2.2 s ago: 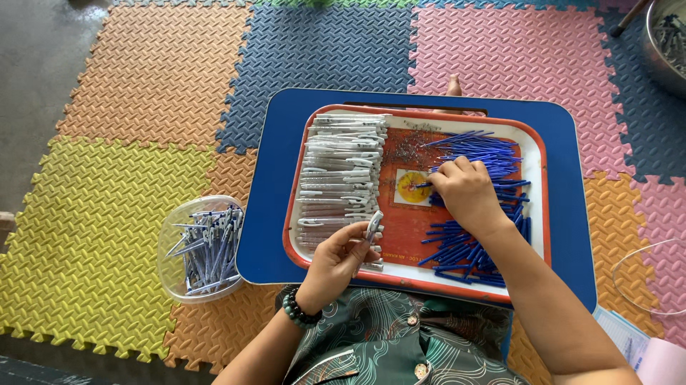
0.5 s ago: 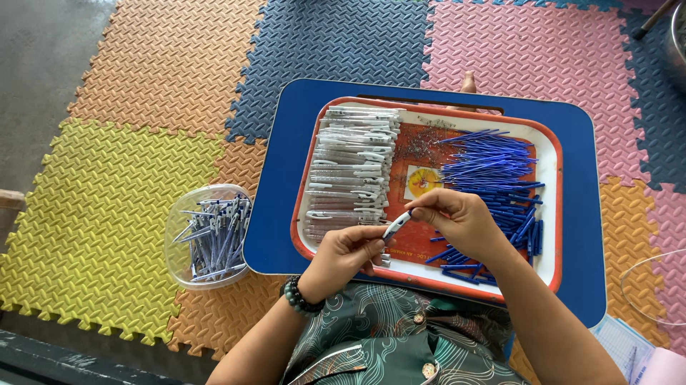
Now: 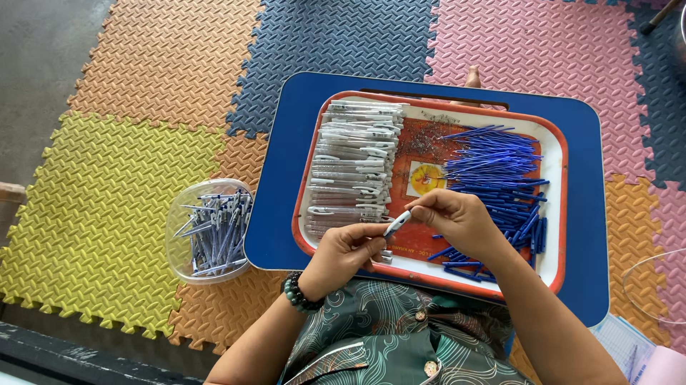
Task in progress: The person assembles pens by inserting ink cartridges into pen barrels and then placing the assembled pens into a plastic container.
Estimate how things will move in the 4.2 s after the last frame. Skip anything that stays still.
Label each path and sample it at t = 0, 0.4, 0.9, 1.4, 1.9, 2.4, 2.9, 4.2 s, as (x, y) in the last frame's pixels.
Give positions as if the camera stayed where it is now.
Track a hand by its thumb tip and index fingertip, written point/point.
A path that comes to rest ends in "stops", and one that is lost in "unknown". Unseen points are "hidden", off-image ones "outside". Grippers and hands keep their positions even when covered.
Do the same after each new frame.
white and clear pen barrel: (390, 230) (228, 192) hidden hidden hidden hidden hidden hidden
white and clear pen barrel: hidden hidden (348, 191) (382, 212) (394, 222) (383, 212) (388, 218) (385, 218)
thin blue ink refill: hidden hidden hidden hidden hidden hidden (438, 201) (400, 200)
left hand: (385, 241)/(390, 224) (227, 207)/(226, 194) (335, 198)/(343, 188) (374, 221)/(382, 215) (387, 231)/(392, 222) (378, 229)/(377, 218) (380, 234)/(381, 222) (381, 238)/(380, 221)
right hand: (416, 210)/(409, 212) (460, 187)/(462, 184) (439, 194)/(443, 190) (432, 196)/(434, 191) (418, 212)/(419, 206) (498, 183)/(501, 180) (462, 199)/(458, 198) (445, 204)/(445, 201)

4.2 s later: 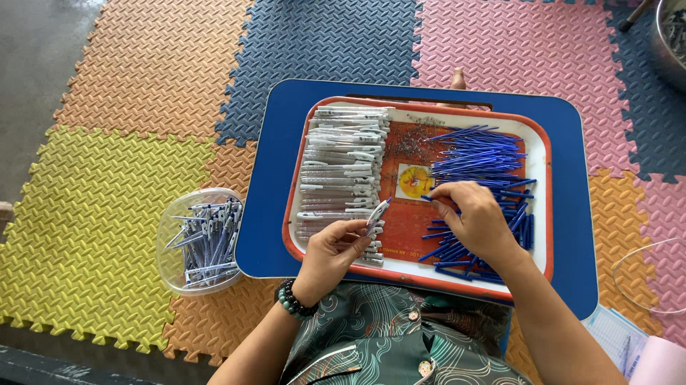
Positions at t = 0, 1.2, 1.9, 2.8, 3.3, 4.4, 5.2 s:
white and clear pen barrel: (373, 219) (385, 228) (384, 227) (379, 233) (273, 196) hidden hidden
white and clear pen barrel: hidden hidden hidden hidden hidden (353, 234) (369, 227)
blue pen plunger tube: (431, 199) (418, 203) (409, 208) hidden hidden hidden hidden
left hand: (370, 239)/(368, 223) (381, 244)/(381, 228) (378, 244)/(380, 227) (372, 251)/(374, 233) (272, 213)/(272, 199) (343, 244)/(345, 236) (354, 239)/(366, 220)
right hand: (433, 203)/(432, 201) (421, 202)/(430, 185) (409, 209)/(409, 202) (401, 215)/(402, 211) (423, 190)/(420, 185) (419, 195)/(409, 183) (420, 214)/(419, 205)

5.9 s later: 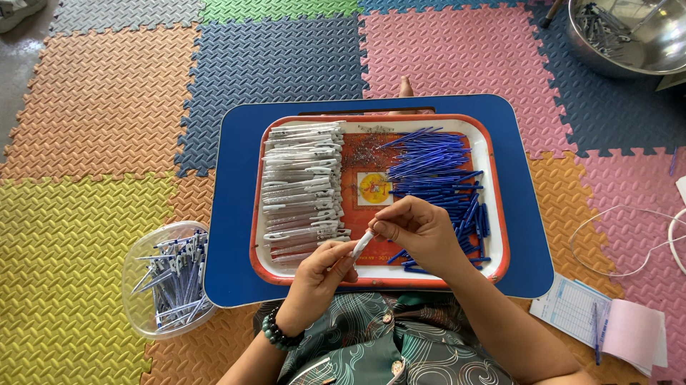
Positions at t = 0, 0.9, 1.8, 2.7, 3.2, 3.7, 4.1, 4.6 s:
white and clear pen barrel: (359, 247) (346, 233) (349, 236) (334, 242) (332, 244) (324, 245) (328, 241) (343, 255)
blue pen plunger tube: hidden hidden hidden hidden (428, 197) (391, 214) (361, 227) (367, 229)
left hand: (349, 260)/(363, 243) (339, 248)/(350, 231) (342, 244)/(350, 227) (334, 249)/(327, 211) (333, 254)/(336, 223) (327, 255)/(326, 225) (328, 256)/(331, 230) (336, 267)/(346, 243)
right hand: (377, 228)/(378, 221) (444, 173)/(439, 164) (428, 197)/(424, 197) (440, 201)/(438, 194) (429, 204)/(424, 203) unknown

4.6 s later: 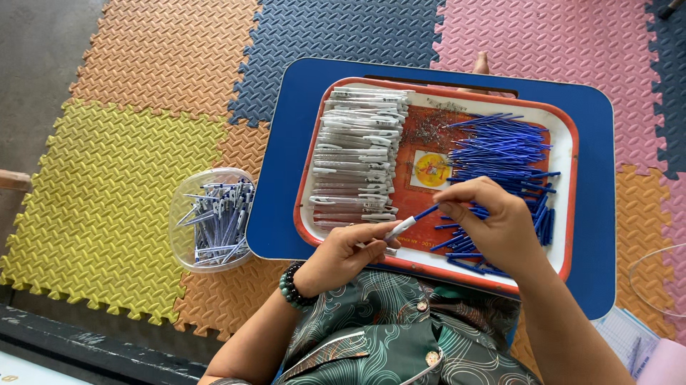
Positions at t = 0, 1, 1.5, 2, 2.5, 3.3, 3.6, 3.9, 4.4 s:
white and clear pen barrel: hidden hidden hidden (350, 202) (348, 202) (396, 234) (394, 231) (372, 215) (381, 222)
blue pen plunger tube: (427, 212) (418, 216) (410, 212) hidden hidden hidden hidden hidden hidden
left hand: (384, 244)/(399, 221) (386, 248)/(396, 229) (372, 241)/(384, 224) (221, 207)/(213, 196) (322, 206)/(325, 197) (407, 241)/(408, 225) (402, 239)/(405, 223) (376, 224)/(381, 209) (383, 233)/(390, 213)
right hand: (441, 203)/(438, 195) (418, 214)/(416, 210) (415, 208)/(412, 204) (416, 169)/(422, 163) (435, 174)/(431, 164) (420, 226)/(420, 224) (425, 225)/(415, 217) (513, 172)/(514, 170) (502, 185)/(501, 182)

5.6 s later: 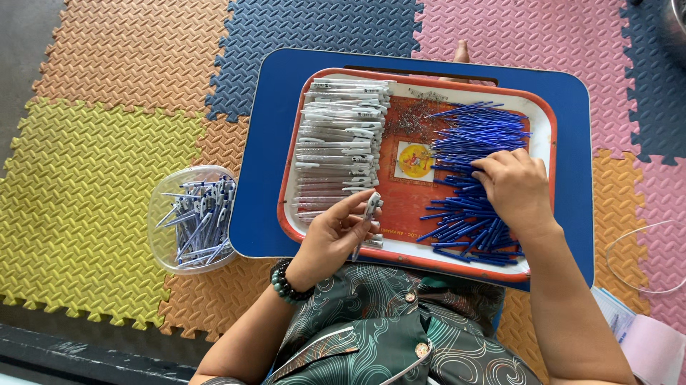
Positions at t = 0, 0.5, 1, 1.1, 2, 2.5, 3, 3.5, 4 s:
white and clear pen barrel: (366, 221) (378, 218) (380, 223) (382, 224) (387, 214) (387, 215) (388, 219) (388, 220) (183, 188)
blue pen plunger tube: hidden (421, 198) (409, 209) (409, 207) (416, 196) hidden hidden hidden hidden
left hand: (371, 224)/(375, 191) (380, 227)/(387, 203) (379, 231)/(390, 211) (378, 231)/(389, 211) (366, 231)/(372, 218) (368, 235)/(372, 221) (369, 239)/(372, 225) (368, 240)/(371, 226) (182, 211)/(185, 208)
right hand: (476, 172)/(478, 167) (432, 196)/(428, 194) (419, 201)/(420, 190) (419, 197)/(421, 189) (415, 196)/(413, 192) (417, 190)/(414, 195) (418, 188)/(416, 201) (418, 187)/(417, 210) (429, 150)/(431, 146)

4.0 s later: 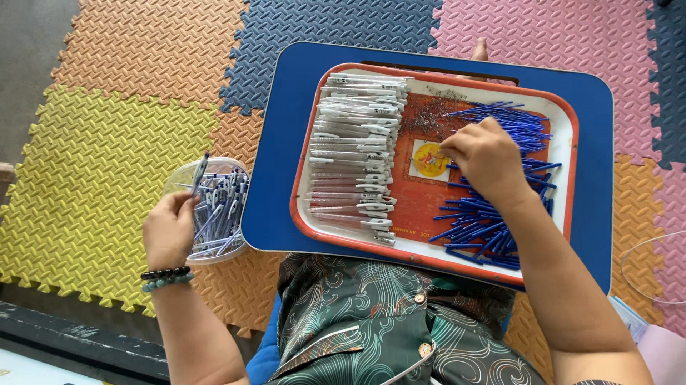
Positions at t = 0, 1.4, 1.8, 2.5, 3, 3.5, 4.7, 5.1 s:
white and clear pen barrel: hidden (396, 211) (398, 216) (387, 204) (390, 207) (408, 222) (395, 216) (394, 218)
left hand: (196, 203)/(198, 199) (377, 218)/(386, 209) (382, 223)/(391, 212) (371, 221)/(384, 205) (370, 221)/(383, 206) (386, 234)/(402, 220) (373, 227)/(389, 213) (372, 228)/(389, 215)
right hand: (445, 149)/(448, 146) (430, 192)/(438, 186) (422, 205)/(428, 199) (502, 166)/(506, 166) (464, 189)/(462, 186) (456, 193)/(442, 187) (451, 198)/(445, 192) (447, 203)/(450, 195)

